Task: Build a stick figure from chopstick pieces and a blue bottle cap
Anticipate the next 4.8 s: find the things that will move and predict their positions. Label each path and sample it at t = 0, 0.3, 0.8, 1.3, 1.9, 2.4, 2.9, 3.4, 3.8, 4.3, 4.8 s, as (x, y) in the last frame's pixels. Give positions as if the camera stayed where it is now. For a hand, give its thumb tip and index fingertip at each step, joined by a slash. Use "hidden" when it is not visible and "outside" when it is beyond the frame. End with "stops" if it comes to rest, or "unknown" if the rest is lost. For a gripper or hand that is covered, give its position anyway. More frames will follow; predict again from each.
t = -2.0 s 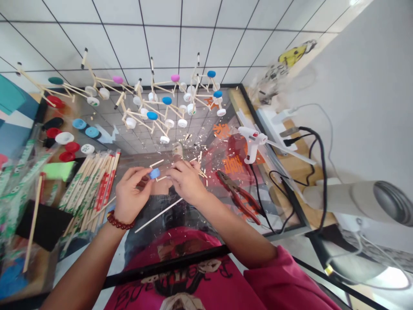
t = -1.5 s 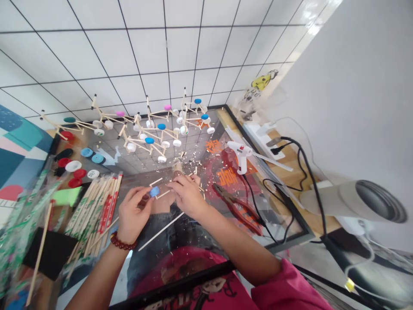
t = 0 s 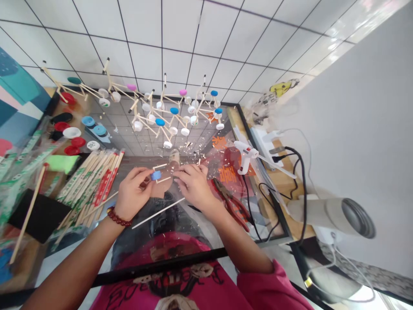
right hand: (177, 177)/(171, 178) (172, 176)/(167, 179) (172, 177)/(166, 176) (163, 174)/(156, 175) (170, 171)/(164, 170) (167, 179)/(163, 183) (168, 179)/(164, 184) (167, 178)/(162, 183) (166, 179)/(162, 184) (167, 179)/(160, 180) (180, 171)/(168, 169)

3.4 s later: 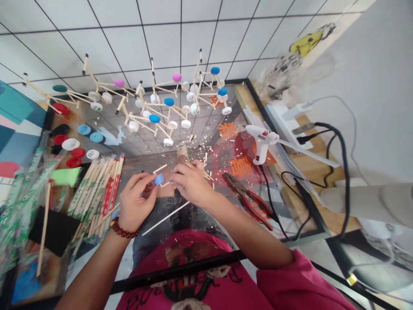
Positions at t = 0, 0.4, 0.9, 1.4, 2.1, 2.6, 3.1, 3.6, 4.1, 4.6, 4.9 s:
right hand: (171, 179)/(168, 184) (171, 180)/(168, 185) (172, 180)/(165, 181) (185, 169)/(172, 169) (221, 169)/(213, 169) (199, 168)/(194, 170) (187, 171)/(176, 167) (183, 173)/(169, 165) (182, 174)/(167, 163) (180, 176)/(167, 166) (179, 177)/(166, 166)

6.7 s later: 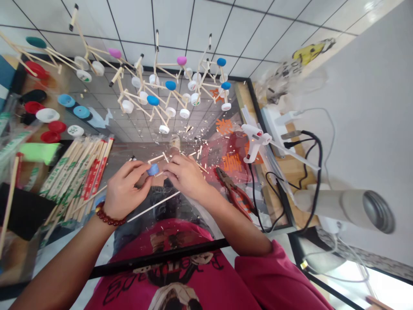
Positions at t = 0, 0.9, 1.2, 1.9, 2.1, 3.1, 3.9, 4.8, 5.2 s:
right hand: (164, 171)/(161, 173) (165, 169)/(158, 169) (165, 169)/(159, 171) (183, 155)/(176, 156) (176, 163)/(172, 165) (183, 159)/(178, 164) (163, 167)/(158, 169) stops

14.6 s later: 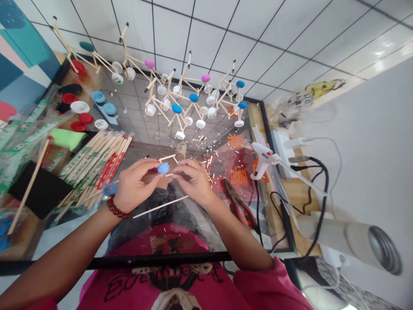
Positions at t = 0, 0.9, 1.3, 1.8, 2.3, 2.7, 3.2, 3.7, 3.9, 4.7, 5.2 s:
right hand: (172, 174)/(169, 175) (171, 174)/(168, 174) (171, 176)/(167, 168) (182, 175)/(171, 165) (183, 174)/(171, 165) (183, 174)/(171, 165) (183, 175)/(171, 167) (175, 176)/(168, 173) stops

